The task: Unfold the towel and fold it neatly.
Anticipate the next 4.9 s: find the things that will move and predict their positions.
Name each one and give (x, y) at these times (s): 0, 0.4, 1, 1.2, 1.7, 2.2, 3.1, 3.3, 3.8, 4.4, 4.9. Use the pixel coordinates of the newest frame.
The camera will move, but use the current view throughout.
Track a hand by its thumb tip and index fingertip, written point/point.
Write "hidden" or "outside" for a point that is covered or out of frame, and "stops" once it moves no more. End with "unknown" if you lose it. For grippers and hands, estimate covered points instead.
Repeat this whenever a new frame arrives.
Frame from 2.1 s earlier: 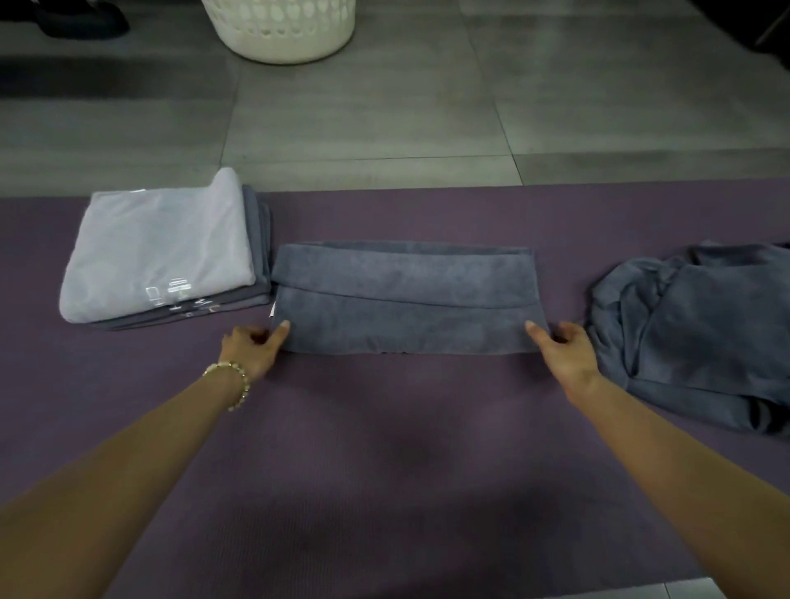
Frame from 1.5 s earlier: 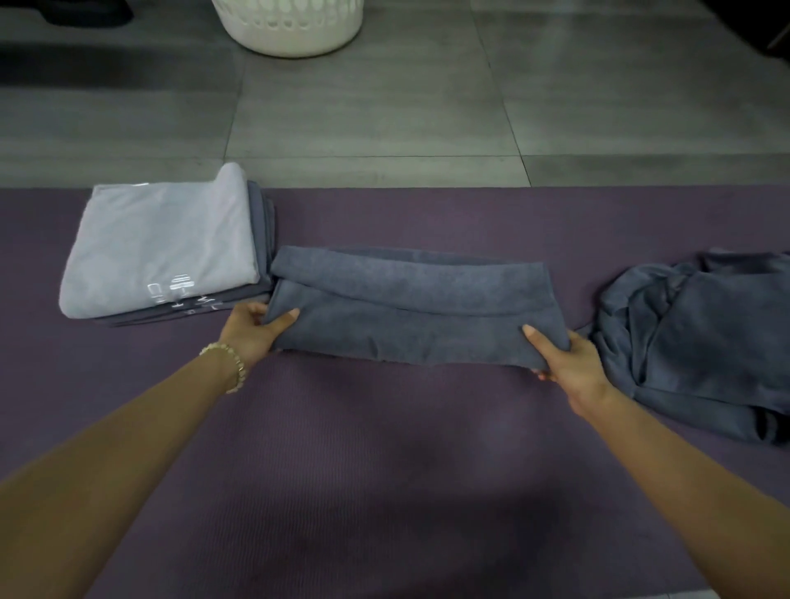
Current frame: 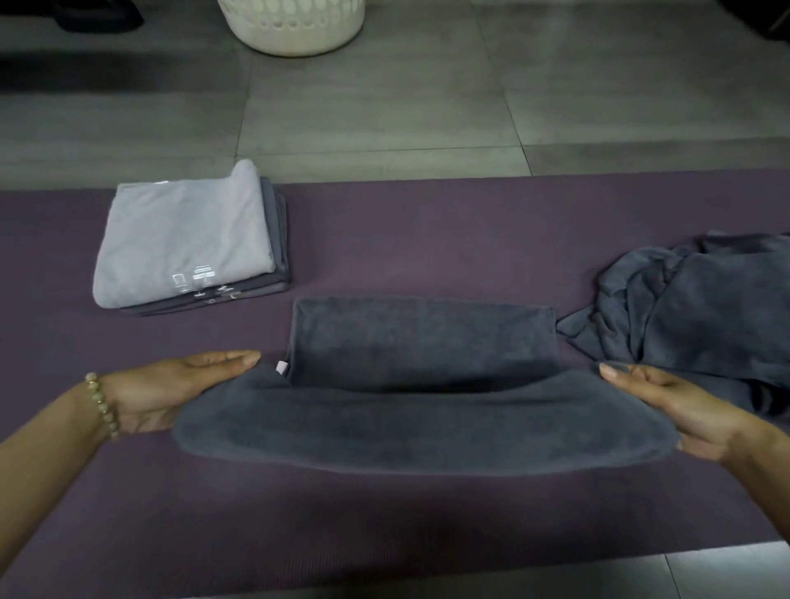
dark gray towel with white logo: (423, 395) (416, 393) (417, 374) (417, 376) (416, 373) (414, 374) (477, 383) (480, 378) (483, 381) (505, 372) (442, 253)
left hand: (255, 376)/(281, 379) (305, 325)/(298, 329) (305, 281)/(296, 295) (315, 291)/(307, 303) (285, 361)/(283, 382) (310, 373)/(286, 381) (467, 400)/(448, 347) (476, 396)/(456, 345) (460, 353)/(424, 323) (527, 297)/(518, 313) (436, 165)/(434, 171)
right hand: (601, 386)/(587, 397) (528, 326)/(535, 339) (545, 295)/(548, 318) (530, 313)/(550, 335) (558, 378)/(572, 409) (487, 386)/(495, 348) (508, 350)/(516, 358) (528, 339)/(537, 343) (549, 349)/(552, 359) (578, 371)/(596, 387) (498, 299)/(462, 309)

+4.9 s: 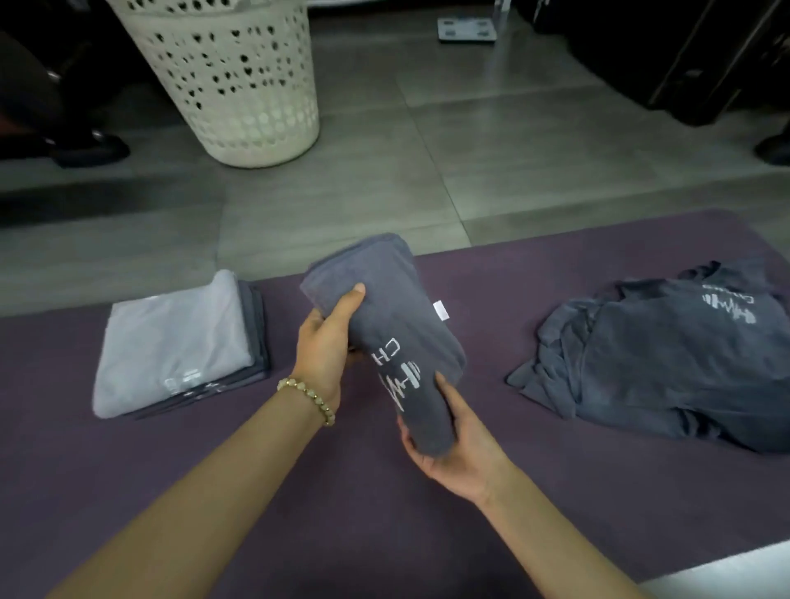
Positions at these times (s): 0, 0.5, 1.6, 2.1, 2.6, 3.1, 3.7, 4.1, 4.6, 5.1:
dark gray towel with white logo: (393, 333) (279, 351) (172, 323) stops
dark gray towel with white logo: (673, 346) (673, 346) (673, 346) (673, 346) (693, 342) (684, 344) (615, 368) (445, 250) (121, 497) hidden
left hand: (362, 287)/(364, 287) (136, 403)/(142, 411) (279, 351)/(271, 322) (489, 386)/(478, 359) (550, 395)/(544, 375) (576, 353)/(566, 354) (648, 220)/(622, 244) unknown
right hand: (428, 377)/(404, 388) (230, 328)/(242, 308) (393, 336)/(395, 299) (589, 396)/(622, 357) (595, 371)/(628, 356) (609, 354)/(621, 364) (634, 283)/(654, 223) unknown

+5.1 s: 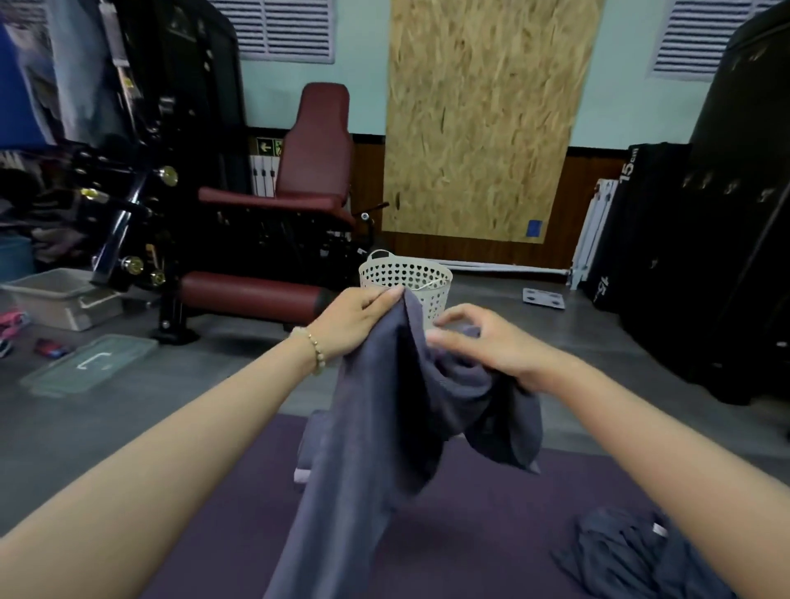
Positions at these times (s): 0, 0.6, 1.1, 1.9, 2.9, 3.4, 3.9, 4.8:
dark gray towel with white logo: (395, 414) (461, 414) (407, 451) (394, 389) (374, 529) (370, 537) (402, 548) (446, 565)
left hand: (400, 288)/(385, 323) (384, 370)/(377, 385) (398, 332)/(407, 350) (307, 311)/(301, 320) (350, 498)/(347, 515) (420, 535)/(413, 521) (471, 530)/(466, 531) (533, 570)/(507, 556)
right hand: (422, 333)/(433, 335) (496, 293)/(509, 310) (408, 334)/(419, 350) (475, 306)/(480, 322) (429, 530)/(431, 538) (445, 542)/(454, 545) (515, 522)/(509, 524) outside/(544, 592)

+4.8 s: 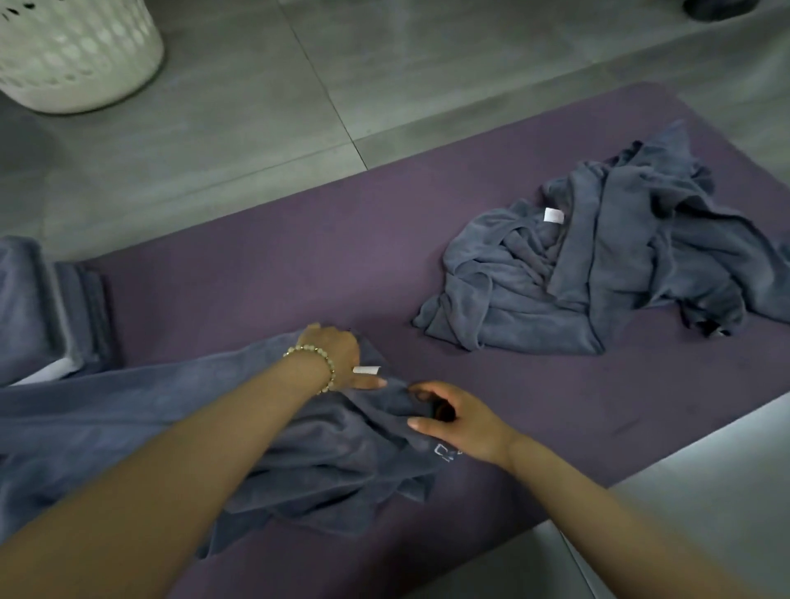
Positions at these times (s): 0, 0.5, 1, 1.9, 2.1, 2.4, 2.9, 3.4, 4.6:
dark gray towel with white logo: (253, 438) (324, 418) (385, 380) (338, 394) (314, 405) (306, 421) (269, 423) (171, 457) (47, 592)
left hand: (386, 374)/(342, 375) (439, 222)/(426, 243) (473, 235)/(451, 211) (491, 371)/(467, 320) (471, 372)/(453, 325) (318, 422)/(305, 377) outside outside outside
right hand: (409, 422)/(408, 391) (457, 370)/(442, 374) (557, 296)/(563, 307) (615, 347)/(633, 379) (563, 352)/(585, 338) (407, 382)/(410, 340) (199, 495)/(196, 446) outside outside

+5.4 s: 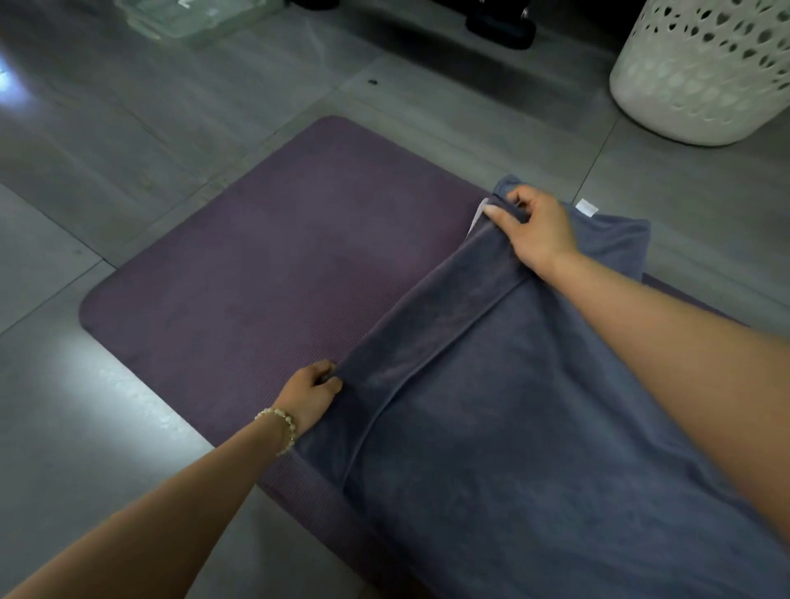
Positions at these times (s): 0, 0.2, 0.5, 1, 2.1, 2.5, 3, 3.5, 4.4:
dark gray towel with white logo: (543, 451) (538, 446) (543, 472) (648, 557) outside outside (682, 568) (561, 486) (561, 501)
left hand: (338, 381)/(347, 382) (356, 379)/(348, 363) (382, 435)/(375, 403) (578, 468)/(549, 406) outside outside (647, 491)/(649, 514) (382, 389)/(385, 397) (381, 397)/(388, 402)
right hand: (484, 204)/(499, 217) (491, 219)/(506, 208) (481, 301)/(492, 270) (678, 446)/(695, 404) outside outside outside (493, 464)/(491, 449) (376, 406)/(372, 377)

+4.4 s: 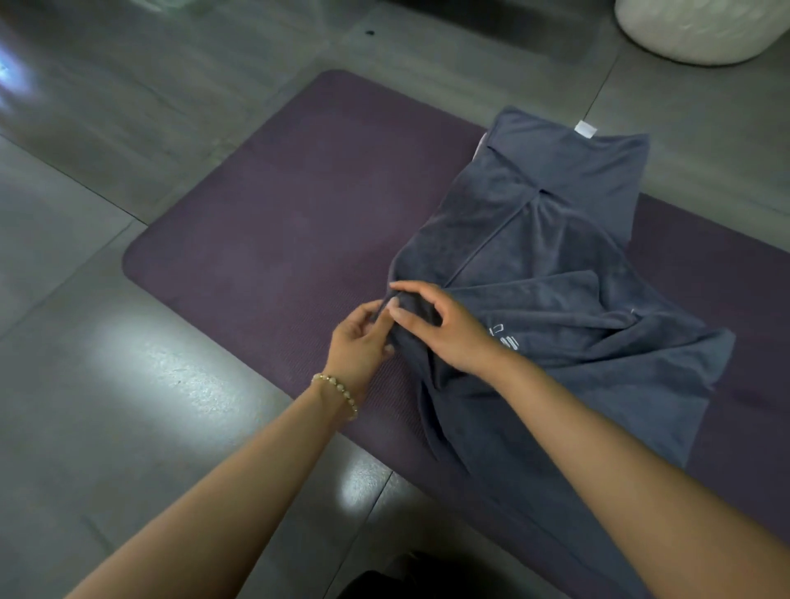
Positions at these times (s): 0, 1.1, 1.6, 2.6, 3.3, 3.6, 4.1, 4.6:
dark gray towel with white logo: (555, 371) (574, 369) (565, 361) (560, 299) (774, 247) hidden hidden hidden
left hand: (394, 305)/(400, 310) (434, 296)/(453, 296) (414, 259)/(421, 282) (419, 184)/(430, 214) (642, 102)/(651, 121) unknown
right hand: (389, 310)/(385, 289) (457, 315)/(467, 307) (522, 317)/(550, 319) (513, 148)/(522, 148) (745, 155)/(743, 199) unknown

